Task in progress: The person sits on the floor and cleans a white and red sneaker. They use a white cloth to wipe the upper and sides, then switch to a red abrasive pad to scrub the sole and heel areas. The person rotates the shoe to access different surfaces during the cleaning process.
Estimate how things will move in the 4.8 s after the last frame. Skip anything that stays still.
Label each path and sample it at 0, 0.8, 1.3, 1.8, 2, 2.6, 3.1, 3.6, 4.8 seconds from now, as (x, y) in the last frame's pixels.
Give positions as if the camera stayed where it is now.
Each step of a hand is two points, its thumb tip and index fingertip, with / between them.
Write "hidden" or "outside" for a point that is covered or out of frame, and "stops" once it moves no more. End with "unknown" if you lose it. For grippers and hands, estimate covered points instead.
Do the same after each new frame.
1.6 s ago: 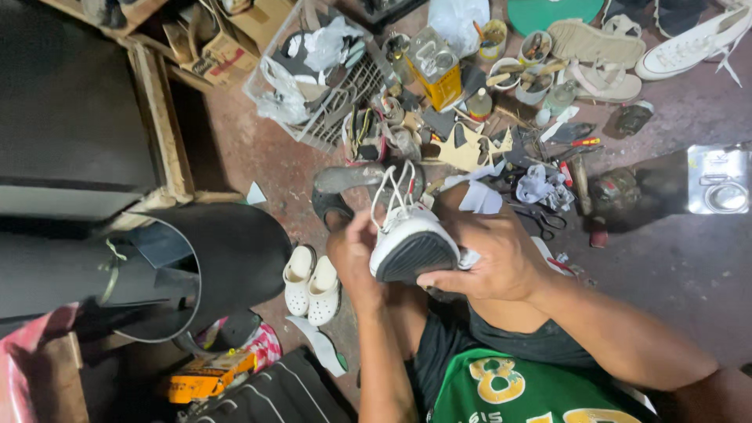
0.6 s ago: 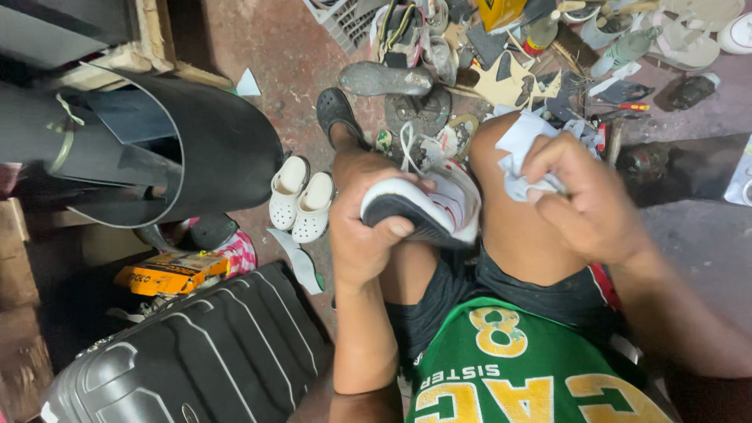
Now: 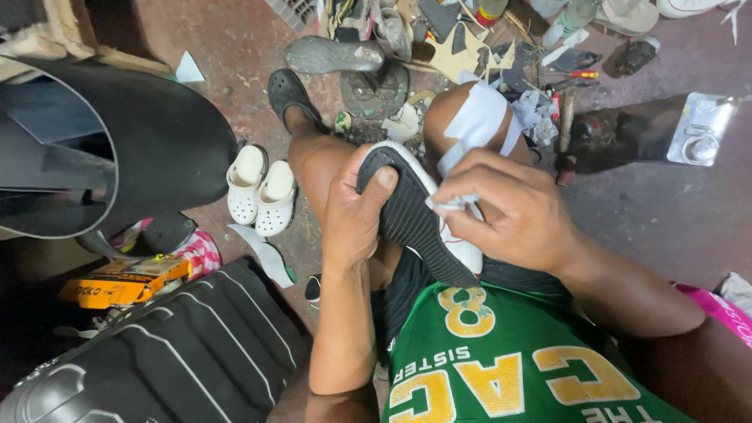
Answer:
white and red sneaker with black sole: (421, 217) (388, 189) (359, 153) (397, 141) (399, 142) (401, 165) stops
white cloth: (458, 197) (508, 73) (479, 97) stops
red abrasive pad: (566, 172) (566, 172) (566, 172) (567, 168) (567, 166) (447, 143) (427, 136) (429, 138) (429, 154)
left hand: (393, 173)/(399, 159) (327, 148)/(334, 136) (294, 110)/(317, 110) (365, 105)/(369, 110) (373, 108)/(375, 107) (396, 122)/(398, 109) (399, 124)/(399, 111) (399, 121)/(400, 108) (392, 117)/(393, 103)
right hand: (442, 210)/(441, 194) (538, 55)/(539, 42) (592, 114)/(614, 108) (563, 160)/(575, 159) (562, 153)/(565, 152) (452, 135)/(450, 122) (425, 126)/(424, 114) (424, 126)/(426, 112) (422, 130)/(424, 124)

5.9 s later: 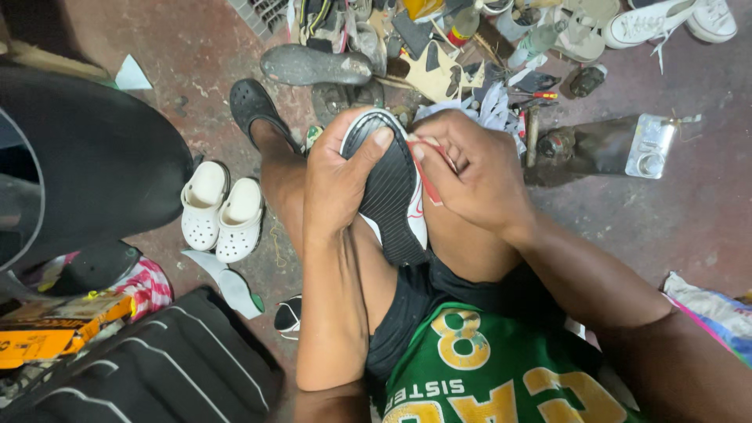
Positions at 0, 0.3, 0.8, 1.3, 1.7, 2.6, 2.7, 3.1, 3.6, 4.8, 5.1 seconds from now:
white and red sneaker with black sole: (389, 188) (389, 189) (386, 183) (386, 183) (386, 182) (387, 186) (386, 186) (390, 185) (386, 186) (352, 170) (342, 161)
red abrasive pad: (430, 170) (432, 176) (428, 141) (431, 178) (431, 180) (427, 181) (425, 168) (421, 136) (423, 157) (462, 204) (466, 215)
left hand: (388, 133)/(386, 117) (389, 136)/(385, 118) (383, 129)/(382, 114) (380, 123)/(382, 111) (379, 123)/(383, 113) (379, 120)/(383, 110) (376, 118)/(382, 108) (381, 119)/(386, 108) (383, 126)/(384, 112) (229, 192)/(249, 149) (198, 204)/(233, 159)
right hand: (416, 145)/(421, 135) (417, 150)/(420, 140) (422, 119)/(425, 107) (417, 154)/(420, 145) (417, 155)/(423, 145) (421, 157)/(430, 146) (421, 154)/(428, 140) (418, 115)/(427, 102) (414, 130)/(418, 118) (458, 184)/(445, 179) (461, 194)/(448, 188)

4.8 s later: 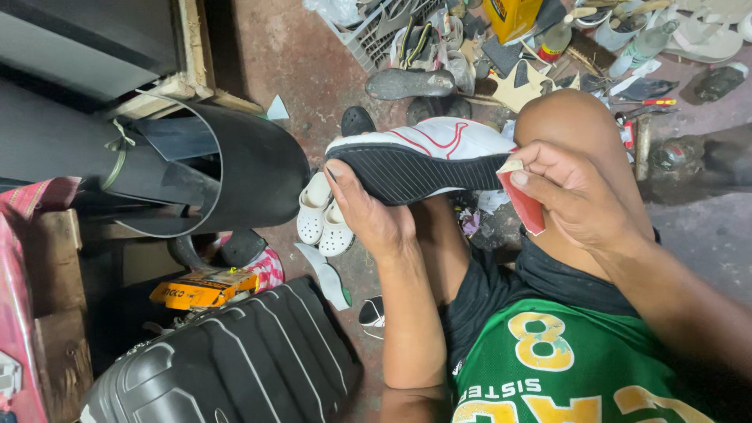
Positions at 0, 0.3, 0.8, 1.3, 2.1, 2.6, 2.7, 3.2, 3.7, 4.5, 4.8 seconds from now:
white and red sneaker with black sole: (421, 159) (414, 154) (429, 142) (537, 143) (471, 153) (474, 152) stops
red abrasive pad: (523, 197) (528, 209) (548, 172) (627, 105) (538, 203) (540, 172) (542, 178) (539, 172) (545, 178) (540, 175) (547, 175)
left hand: (331, 169)/(347, 142) (309, 180)/(335, 150) (316, 180)/(335, 143) (478, 236)/(461, 175) (482, 187)/(445, 152) (490, 190)/(441, 156) stops
right hand: (519, 178)/(507, 174) (522, 188)/(511, 184) (557, 151)/(556, 145) (647, 79)/(645, 71) (533, 186)/(529, 174) (518, 172)/(524, 165) (521, 175)/(524, 167) (521, 170)/(525, 164) (520, 172)/(524, 165) (524, 170)/(522, 162) (526, 168)/(524, 161)

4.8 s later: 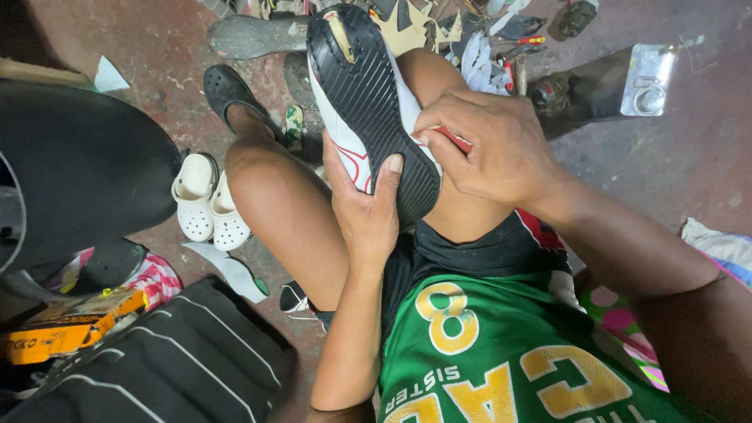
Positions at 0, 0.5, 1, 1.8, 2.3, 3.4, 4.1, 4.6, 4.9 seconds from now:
white and red sneaker with black sole: (370, 112) (368, 110) (361, 116) (361, 111) (361, 110) (357, 116) (357, 114) stops
red abrasive pad: (447, 139) (444, 130) (426, 134) (425, 118) (426, 116) (417, 119) (416, 113) (412, 105) (416, 107)
right hand: (424, 133)/(420, 126) (423, 134)/(418, 125) (409, 121)/(411, 104) (405, 125)/(405, 113) (403, 124)/(406, 113) (402, 99)/(408, 92) (392, 107)/(396, 97) (393, 104)/(394, 95) (399, 115)/(400, 106)

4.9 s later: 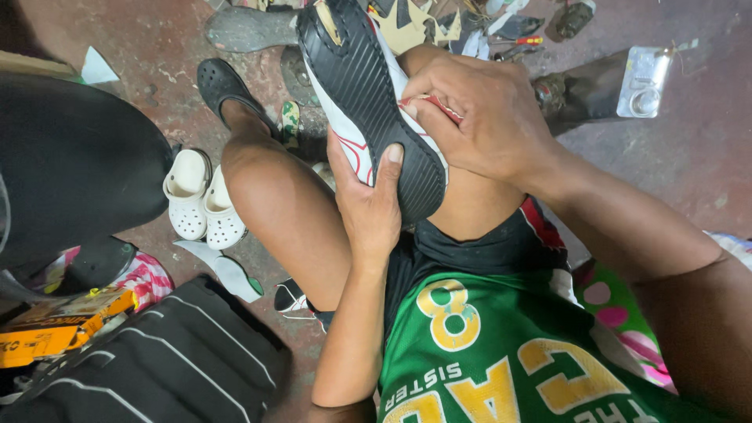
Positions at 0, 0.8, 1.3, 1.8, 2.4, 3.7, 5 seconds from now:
white and red sneaker with black sole: (368, 108) (371, 114) (372, 116) (367, 116) (366, 115) (375, 118) (328, 128)
red abrasive pad: (432, 107) (438, 115) (451, 135) (432, 119) (424, 104) (434, 99) (461, 157)
left hand: (397, 152)/(339, 121) (397, 154)/(340, 123) (399, 154)/(338, 123) (398, 155)/(341, 125) (396, 155)/(340, 126) (400, 157)/(344, 127) (334, 156)/(315, 120)
right hand: (415, 115)/(416, 105) (415, 118)/(416, 106) (430, 138)/(431, 128) (412, 112)/(418, 106) (404, 103)/(409, 97) (426, 80)/(430, 71) (449, 130)/(432, 120)

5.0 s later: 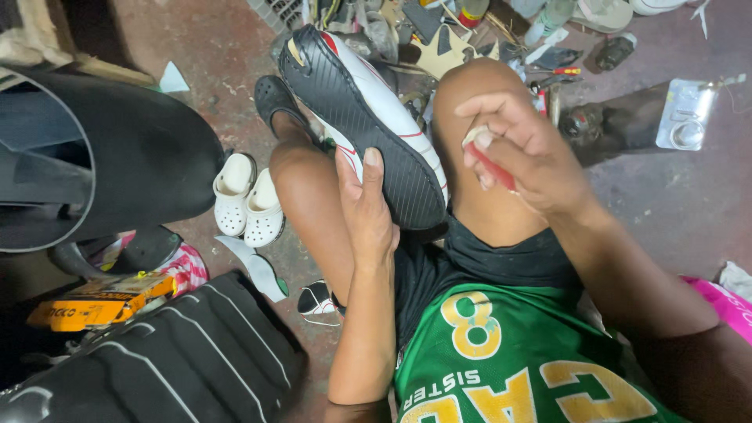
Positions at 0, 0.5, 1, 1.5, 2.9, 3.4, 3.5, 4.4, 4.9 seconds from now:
white and red sneaker with black sole: (368, 127) (370, 126) (395, 137) (418, 132) (370, 86) (373, 88) (371, 87) (366, 95) (369, 94)
red abrasive pad: (490, 161) (432, 98) (511, 138) (489, 145) (453, 128) (451, 115) (457, 129) (456, 150) (455, 133)
left hand: (372, 152)/(356, 120) (384, 159)/(342, 127) (394, 172)/(385, 130) (429, 160)/(380, 128) (380, 108)/(367, 82) (382, 108)/(367, 83) (379, 108)/(367, 84) (370, 115)/(367, 94) (375, 114)/(369, 93)
right hand: (480, 135)/(465, 125) (387, 118)/(412, 85) (504, 126)/(486, 109) (472, 142)/(474, 131) (442, 111)/(445, 103) (440, 114)/(443, 101) (442, 123)/(444, 111) (440, 137)/(447, 129) (445, 130)/(452, 118)

